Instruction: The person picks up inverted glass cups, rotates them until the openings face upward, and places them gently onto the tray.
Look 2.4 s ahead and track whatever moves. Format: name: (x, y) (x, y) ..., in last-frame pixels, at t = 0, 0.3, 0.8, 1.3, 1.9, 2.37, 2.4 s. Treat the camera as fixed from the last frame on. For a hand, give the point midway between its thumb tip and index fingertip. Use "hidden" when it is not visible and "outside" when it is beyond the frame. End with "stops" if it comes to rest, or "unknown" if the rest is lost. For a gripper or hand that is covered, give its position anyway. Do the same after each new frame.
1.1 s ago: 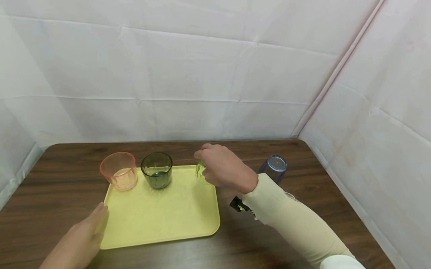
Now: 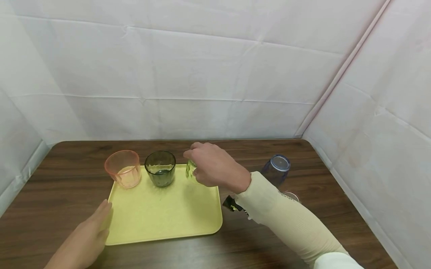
light green glass cup: (194, 168) (191, 169) (186, 171) (182, 174) (177, 178) (172, 179) (171, 179)
right hand: (192, 165) (191, 166) (183, 167) (180, 169) (178, 174) (169, 175) (169, 176)

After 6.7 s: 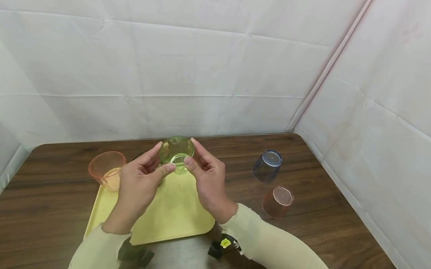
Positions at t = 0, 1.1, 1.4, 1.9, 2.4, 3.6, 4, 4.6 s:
light green glass cup: (177, 155) (186, 150) (186, 151) (188, 154) (189, 155) (188, 161) (189, 163) (189, 165)
left hand: (168, 152) (176, 146) (177, 147) (180, 148) (180, 151) (181, 156) (181, 156) unknown
right hand: (186, 147) (193, 142) (194, 143) (195, 146) (195, 148) (194, 153) stops

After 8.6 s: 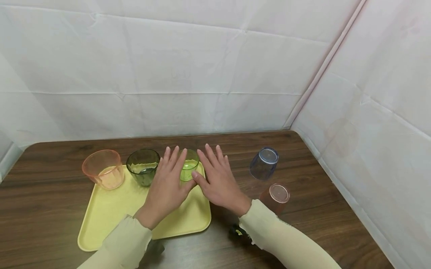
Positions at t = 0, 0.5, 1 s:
left hand: (190, 163) (188, 168) (169, 181)

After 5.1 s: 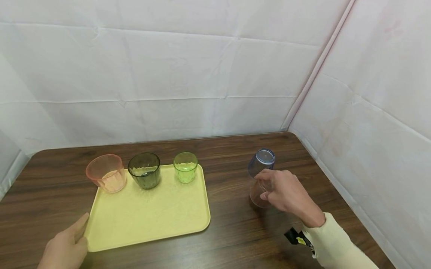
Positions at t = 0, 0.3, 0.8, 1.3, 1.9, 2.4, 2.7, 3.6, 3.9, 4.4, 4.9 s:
small pale pink glass cup: (261, 193) (259, 193) (255, 193) (249, 193) (242, 192) (237, 191) (235, 192) (226, 194) (222, 194) (213, 194) (208, 195)
right hand: (252, 185) (250, 185) (248, 184) (243, 185) (239, 186) (234, 186) (232, 187) (224, 188) (221, 188) (216, 189) (209, 189)

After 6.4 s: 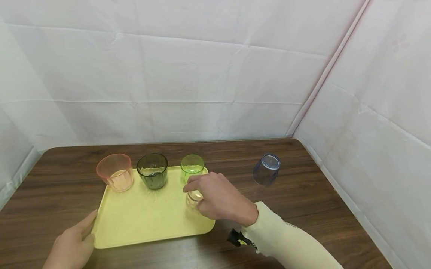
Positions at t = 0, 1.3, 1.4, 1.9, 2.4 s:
small pale pink glass cup: (195, 199) (173, 203) (171, 204) (162, 206) (151, 207)
right hand: (192, 193) (171, 198) (170, 199) (162, 200) (154, 201)

